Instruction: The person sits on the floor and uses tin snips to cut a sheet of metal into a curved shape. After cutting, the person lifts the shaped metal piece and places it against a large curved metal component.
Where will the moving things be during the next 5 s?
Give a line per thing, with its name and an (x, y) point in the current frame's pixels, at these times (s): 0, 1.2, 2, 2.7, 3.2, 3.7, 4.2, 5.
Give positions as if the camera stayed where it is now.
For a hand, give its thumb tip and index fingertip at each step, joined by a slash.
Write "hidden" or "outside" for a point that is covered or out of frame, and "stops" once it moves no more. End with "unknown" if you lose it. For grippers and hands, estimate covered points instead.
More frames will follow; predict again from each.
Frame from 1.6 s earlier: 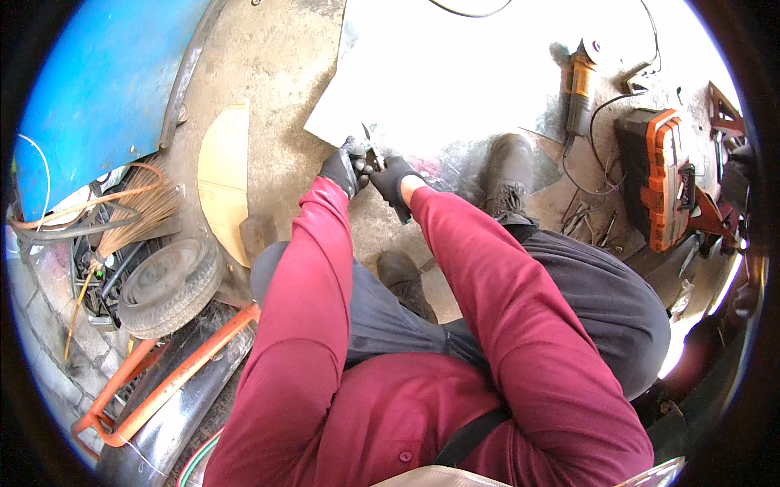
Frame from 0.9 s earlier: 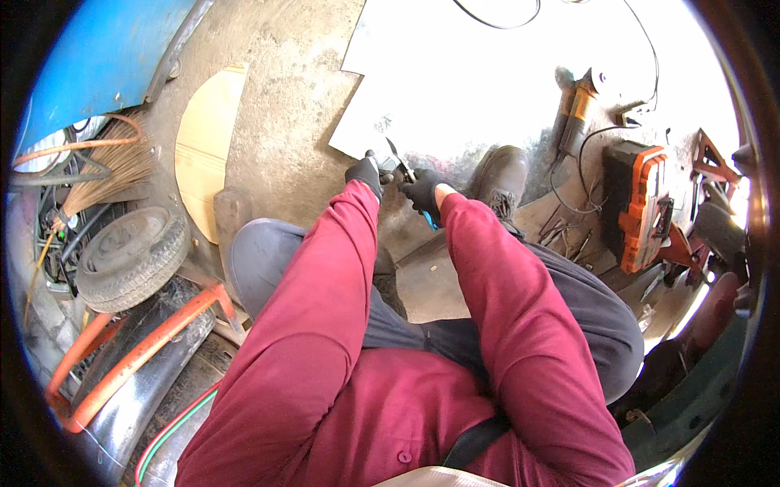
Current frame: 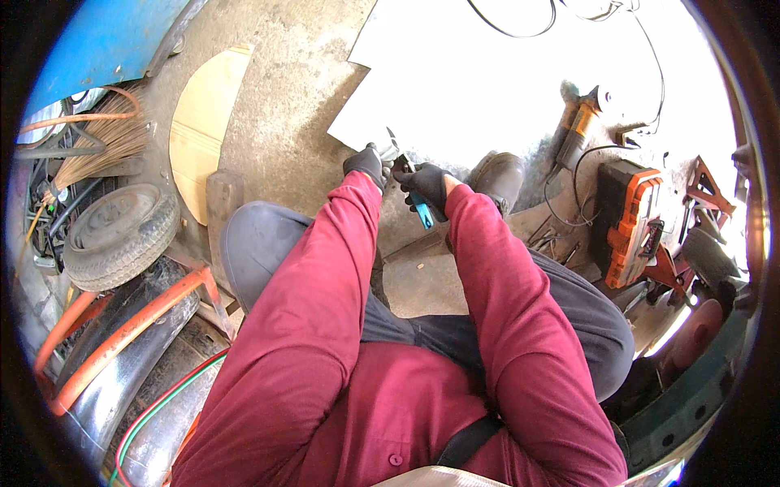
tin snips with teal handles: (406, 167) (400, 161) (403, 152) (392, 122) (392, 115) (390, 109) (391, 131) (391, 156)
left hand: (371, 143)/(383, 151) (364, 137)/(379, 149) (396, 143)/(386, 140) (393, 123)/(392, 134) (391, 118)/(394, 132) (394, 121)/(396, 133) (402, 153)/(396, 157) (387, 120)/(400, 135)
right hand: (393, 174)/(401, 185) (386, 167)/(391, 175) (388, 165)/(391, 173) (376, 153)/(372, 157) (377, 146)/(370, 150) (392, 134)/(377, 139) (378, 181)/(386, 179) (385, 174)/(379, 169)

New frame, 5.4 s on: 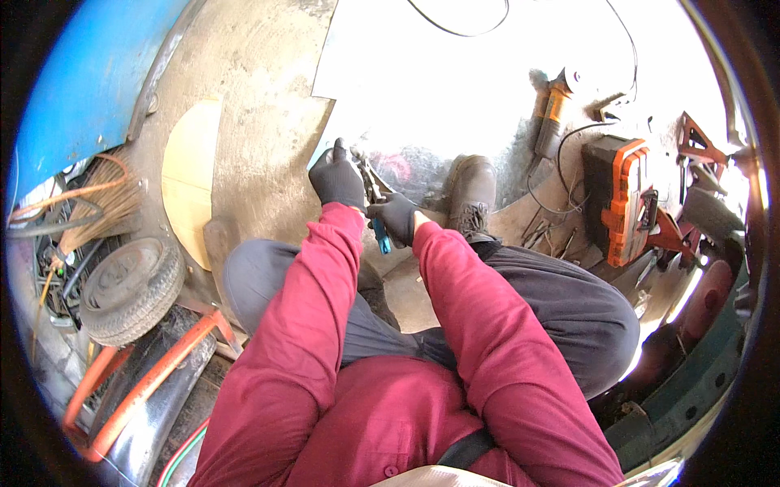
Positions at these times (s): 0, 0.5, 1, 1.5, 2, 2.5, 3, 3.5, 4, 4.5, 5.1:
tin snips with teal handles: (373, 195) (375, 180) (360, 144) (362, 140) (364, 139) (360, 135) (354, 136) (349, 134) (346, 169) (335, 157) (338, 161)
small curled sheet metal offcut: (333, 136) (332, 144) (331, 151) (328, 157) (327, 158) (323, 164) (323, 166) (325, 172) (321, 183) (321, 194) (326, 170)
left hand: (335, 137)/(354, 147) (353, 145)/(370, 160) (361, 156)/(377, 169) (364, 160)/(374, 170) (364, 158)/(375, 172) (362, 159)/(377, 172) (366, 167)/(383, 181) (363, 176)/(383, 189) (350, 194)/(369, 202) (371, 205)/(380, 205) (349, 184)/(353, 185)
right hand: (366, 217)/(368, 212) (383, 214)/(376, 213) (352, 191)/(352, 190) (364, 177)/(358, 177) (363, 171)/(359, 174) (358, 170)/(354, 175) (355, 172)/(351, 177) (342, 187)/(344, 189) (334, 196)/(338, 196) (342, 196)/(334, 191) (329, 183)/(336, 187)

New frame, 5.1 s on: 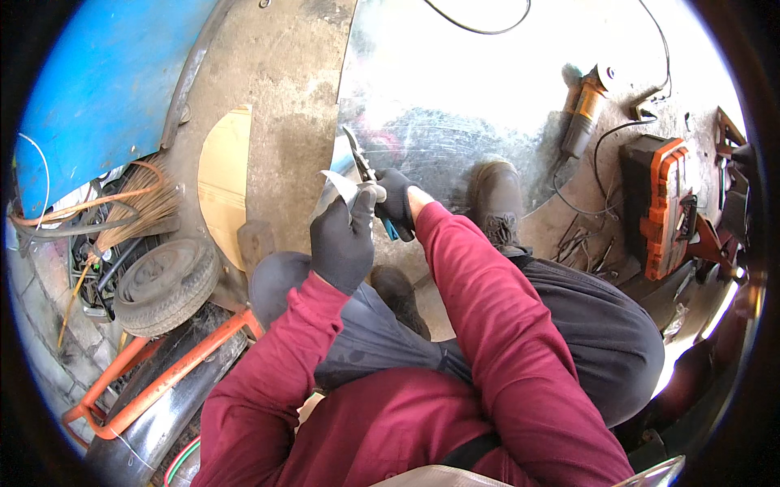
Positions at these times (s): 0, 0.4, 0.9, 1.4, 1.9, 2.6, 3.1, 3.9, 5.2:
tin snips with teal handles: (364, 168) (364, 168) (356, 168) (351, 162) (352, 156) (353, 150) (353, 156) (361, 127) (632, 360)
half-round sheet metal panel: (441, 158) (441, 158) (441, 158) (441, 158) (441, 158) (441, 158) (441, 158) (441, 158) (464, 153)
small curled sheet metal offcut: (342, 180) (345, 178) (327, 178) (314, 172) (306, 167) (288, 156) (269, 164) (217, 58) (302, 171)
left hand: (364, 194)/(371, 194) (370, 193)/(374, 196) (349, 184)/(366, 195) (337, 169)/(358, 182) (316, 164)/(348, 176) (293, 154)/(327, 161) (284, 157)/(320, 163) (231, 74)/(236, 59) (389, 136)/(401, 145)
right hand: (355, 191)/(363, 194) (358, 191)/(357, 186) (343, 188)/(354, 191) (342, 179)/(346, 185) (342, 176)/(348, 181) (340, 168)/(346, 173) (344, 172)/(347, 178) (356, 146)/(371, 133) (606, 384)/(632, 361)

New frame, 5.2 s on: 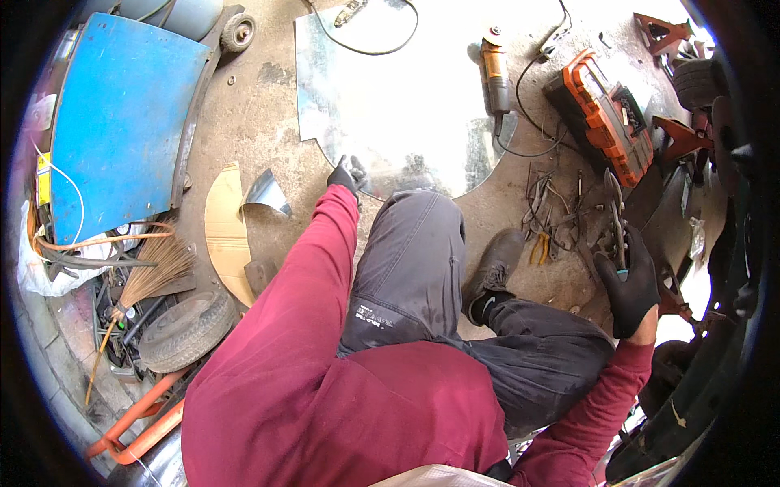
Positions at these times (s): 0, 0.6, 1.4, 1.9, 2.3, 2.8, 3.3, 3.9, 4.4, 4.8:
tin snips with teal handles: (617, 223) (611, 250) (612, 249) (606, 245) (567, 200) (607, 272) hidden hidden hidden hidden
half-round sheet metal panel: (412, 155) (412, 158) (428, 170) (404, 163) (348, 151) (439, 148) hidden hidden hidden hidden
left hand: (341, 160)/(354, 165) (383, 122)/(365, 104) (408, 153)/(386, 141) (368, 132)/(349, 136) (297, 125)/(266, 127) (346, 80)/(297, 73) unknown
right hand: (603, 258)/(620, 226) (596, 282)/(618, 250) (598, 283)/(620, 250) (591, 276)/(613, 245) (567, 241)/(576, 216) (599, 314)/(620, 262) unknown

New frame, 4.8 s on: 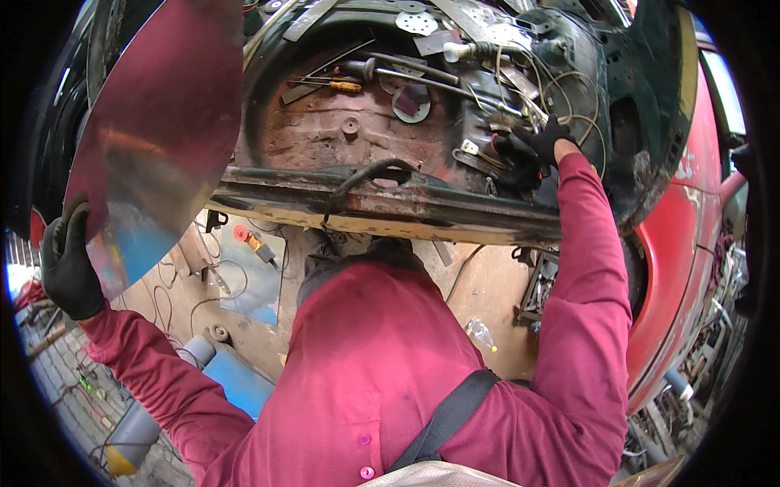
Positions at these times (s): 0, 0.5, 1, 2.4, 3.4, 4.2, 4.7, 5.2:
half-round sheet metal panel: (156, 134) (319, 41) (378, 89) (346, 161) (343, 163) (385, 92) (345, 157) (344, 163)
left hand: (78, 222)/(77, 201) (209, 27)/(237, 1) (247, 134)/(239, 113) (239, 149)/(240, 140) (238, 151)/(239, 142) (242, 151)/(241, 139) (242, 154)/(240, 137) (237, 149)/(239, 141)
right hand: (515, 128)/(551, 112) (416, 20)/outside (426, 54)/(446, 57) (394, 142)/(412, 137) (392, 141)/(411, 137) (440, 70)/(462, 74) (402, 127)/(422, 128) (391, 139)/(413, 136)

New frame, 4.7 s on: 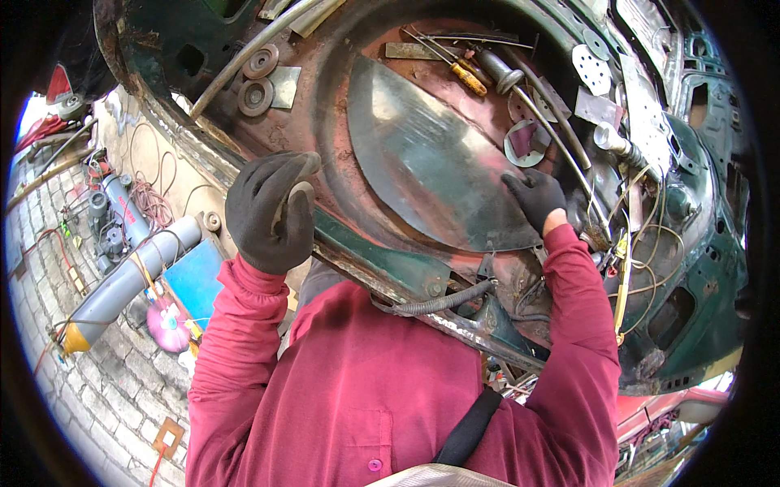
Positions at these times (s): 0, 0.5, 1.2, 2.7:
right hand: (505, 178)/(523, 187) (485, 176)/(507, 181) stops

